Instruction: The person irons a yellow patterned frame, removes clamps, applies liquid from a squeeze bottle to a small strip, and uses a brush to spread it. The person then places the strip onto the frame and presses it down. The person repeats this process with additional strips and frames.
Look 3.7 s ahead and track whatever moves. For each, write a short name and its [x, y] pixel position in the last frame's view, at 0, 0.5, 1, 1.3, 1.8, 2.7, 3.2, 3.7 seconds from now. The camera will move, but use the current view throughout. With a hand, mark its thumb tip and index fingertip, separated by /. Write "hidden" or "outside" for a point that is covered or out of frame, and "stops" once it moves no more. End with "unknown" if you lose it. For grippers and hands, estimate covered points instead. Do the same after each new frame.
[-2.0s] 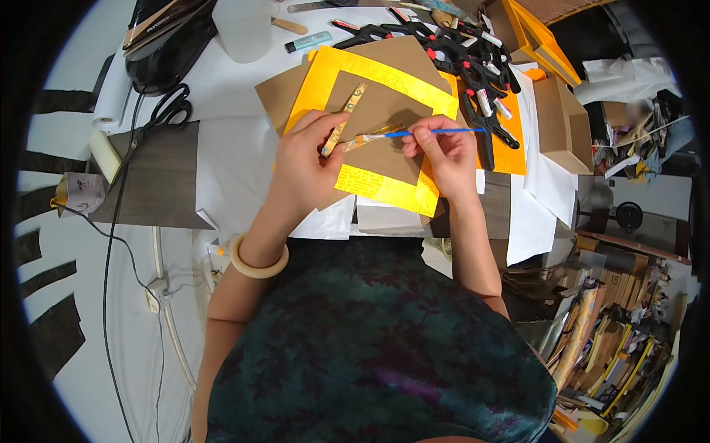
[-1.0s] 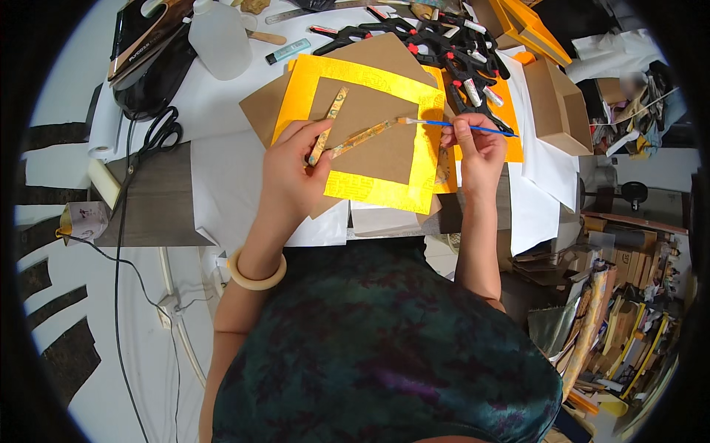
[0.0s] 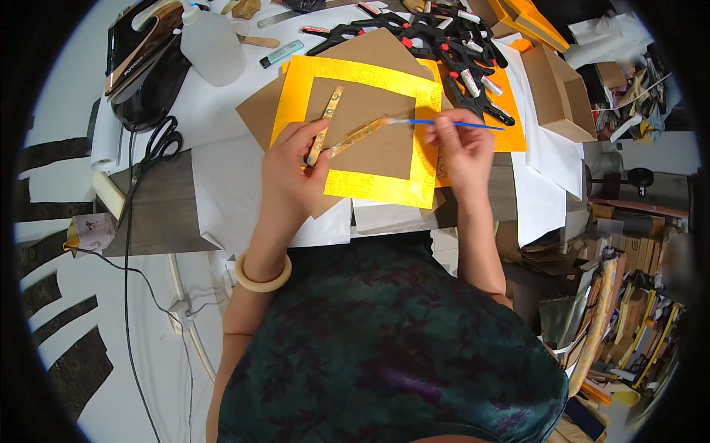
blue paintbrush: [446, 123] [439, 99] [417, 80] [422, 97] [420, 99] [392, 117] [373, 115] [381, 112]
narrow yellow patterned strip: [325, 124] [335, 124] [349, 123] [356, 135] [357, 136] [354, 137] [349, 139] [347, 134]
left hand: [325, 155]/[325, 126] [326, 154]/[331, 128] [332, 164]/[331, 136] [324, 165]/[329, 153] [329, 164]/[330, 155] [330, 162]/[333, 147] [330, 159]/[335, 146] [326, 149]/[325, 142]
right hand: [430, 122]/[426, 124] [417, 85]/[410, 81] [377, 98]/[402, 98] [385, 115]/[409, 115] [385, 117]/[407, 120] [378, 139]/[384, 133] [374, 142]/[377, 135] [366, 140]/[377, 132]

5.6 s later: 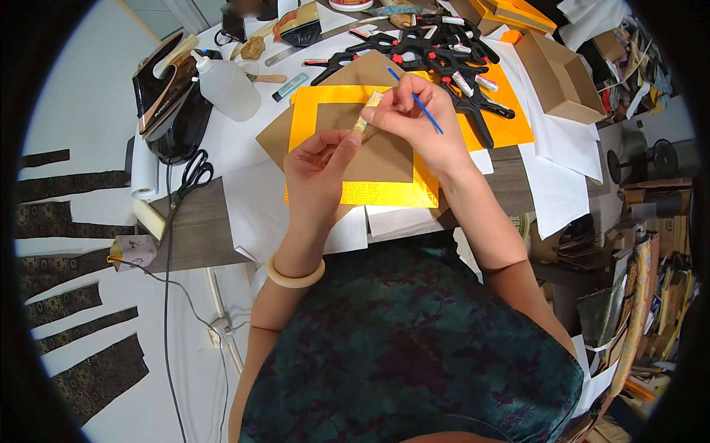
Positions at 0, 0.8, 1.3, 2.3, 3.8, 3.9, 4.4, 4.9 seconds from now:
blue paintbrush: [415, 97] [442, 80] [433, 81] [434, 94] [261, 49] [252, 59] [385, 18] [387, 60]
narrow yellow patterned strip: [365, 119] [379, 115] [374, 116] [377, 113] [286, 147] [279, 153] [334, 135] [344, 141]
translucent squeeze bottle: [227, 87] [227, 87] [227, 87] [227, 87] [227, 87] [226, 85] [357, 69] [392, 100]
left hand: [354, 139]/[354, 135] [358, 151]/[359, 148] [361, 145]/[362, 144] [362, 146]/[363, 143] [279, 191]/[284, 188] [274, 196]/[279, 193] [315, 152]/[318, 152] [324, 154]/[324, 157]
right hand: [369, 114]/[409, 110] [397, 83]/[434, 92] [387, 89]/[423, 94] [386, 97]/[425, 105] [240, 100]/[249, 54] [232, 106]/[240, 59] [408, 71]/[353, 32] [431, 103]/[378, 74]

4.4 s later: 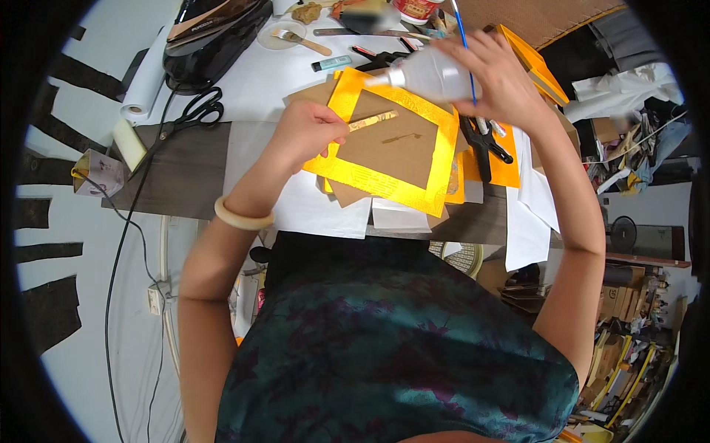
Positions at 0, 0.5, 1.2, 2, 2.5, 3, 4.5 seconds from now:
blue paintbrush: [466, 47] [442, 78] [446, 67] [412, 58] [412, 63] [393, 58] [388, 85]
translucent squeeze bottle: [435, 75] [442, 113] [452, 109] [441, 106] [443, 109] [435, 104] [431, 97]
right hand: [457, 95]/[437, 45] [461, 128]/[431, 86] [473, 110]/[440, 80] [454, 99]/[424, 78] [462, 102]/[432, 82] [434, 106]/[430, 92] [433, 98]/[427, 84]

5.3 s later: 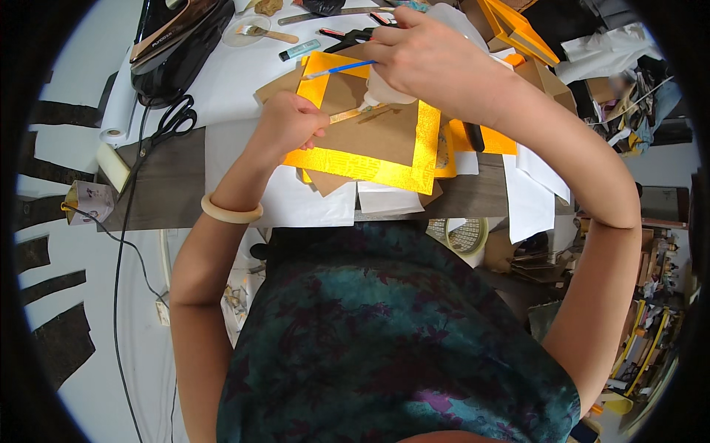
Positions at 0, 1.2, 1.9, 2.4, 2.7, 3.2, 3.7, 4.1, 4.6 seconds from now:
blue paintbrush: [355, 65] [366, 64] [401, 57] [285, 6] [282, 1] [423, 98] [400, 109] [416, 106] [422, 118]
translucent squeeze bottle: [404, 71] [416, 70] [445, 69] [247, 31] [231, 45] stops
left hand: [324, 121]/[322, 124] [327, 121]/[325, 127] [327, 121]/[324, 126] [328, 131]/[326, 136] stops
right hand: [406, 77]/[409, 70] [420, 68]/[410, 70] [444, 69]/[436, 63] [250, 50]/[261, 7] [253, 41]/[262, 7] [421, 93]/[410, 94] [395, 102]/[389, 108] [404, 102]/[398, 105] [411, 112]/[405, 115]

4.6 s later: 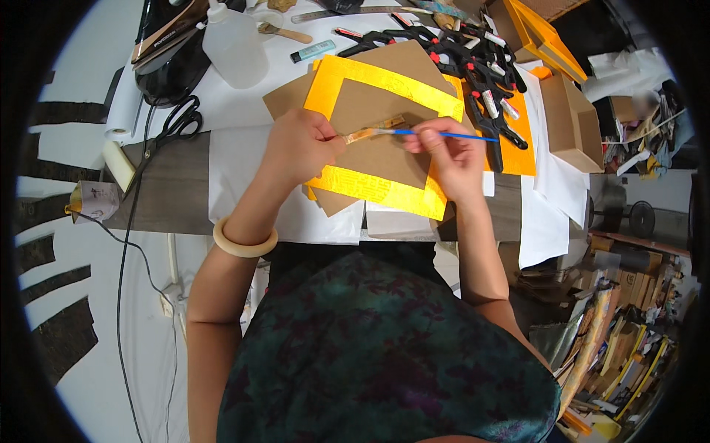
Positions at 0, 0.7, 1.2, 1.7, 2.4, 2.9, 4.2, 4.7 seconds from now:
blue paintbrush: [437, 134] [460, 143] [447, 149] [420, 152] [496, 146] [523, 173] [477, 171] [473, 171]
narrow yellow patterned strip: [371, 131] [372, 129] [369, 129] [369, 127] [371, 111] [529, 117] [421, 160] [415, 155]
left hand: [340, 144]/[331, 147] [335, 142]/[327, 146] [337, 142]/[326, 147] [337, 141]/[326, 148] [344, 129]/[336, 138] [422, 160]/[429, 153] [412, 207]/[422, 164] [412, 205]/[421, 162]
right hand: [426, 128]/[419, 130] [439, 138]/[432, 137] [433, 143]/[424, 141] [413, 147]/[407, 144] [489, 139]/[478, 123] [503, 152]/[498, 135] [440, 185]/[452, 174] [441, 183]/[446, 174]

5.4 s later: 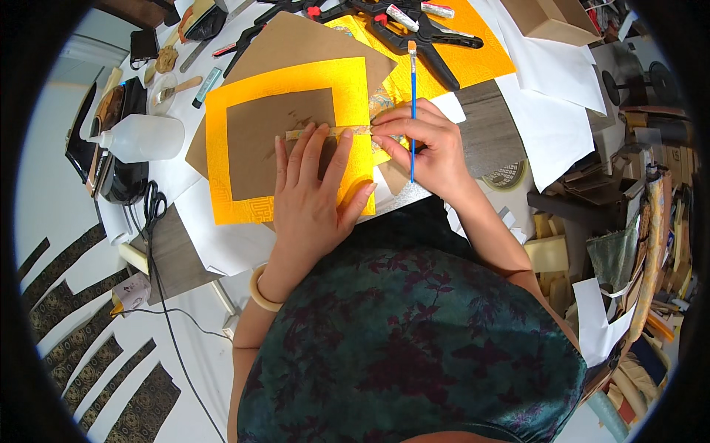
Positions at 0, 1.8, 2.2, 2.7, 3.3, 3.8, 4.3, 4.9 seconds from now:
blue paintbrush: [414, 111] [405, 110] [371, 105] [407, 105] [411, 102] [413, 102] [411, 104] [408, 82]
yellow patterned frame: [283, 142] [283, 142] [283, 142] [283, 142] [283, 142] [283, 142] [283, 142] [268, 140]
left hand: [368, 185]/[350, 134] [290, 145]/[291, 137] [319, 162]/[317, 143] [328, 165]/[326, 137] [346, 177]/[342, 133] [362, 183]/[350, 133] [368, 185]/[356, 134] [324, 202]/[336, 137]
right hand: [382, 141]/[382, 133] [377, 140]/[374, 129] [348, 141]/[351, 137] [362, 130]/[366, 120] [379, 128]/[381, 117] [378, 121]/[382, 112] [376, 125]/[379, 116] [372, 160]/[364, 102]

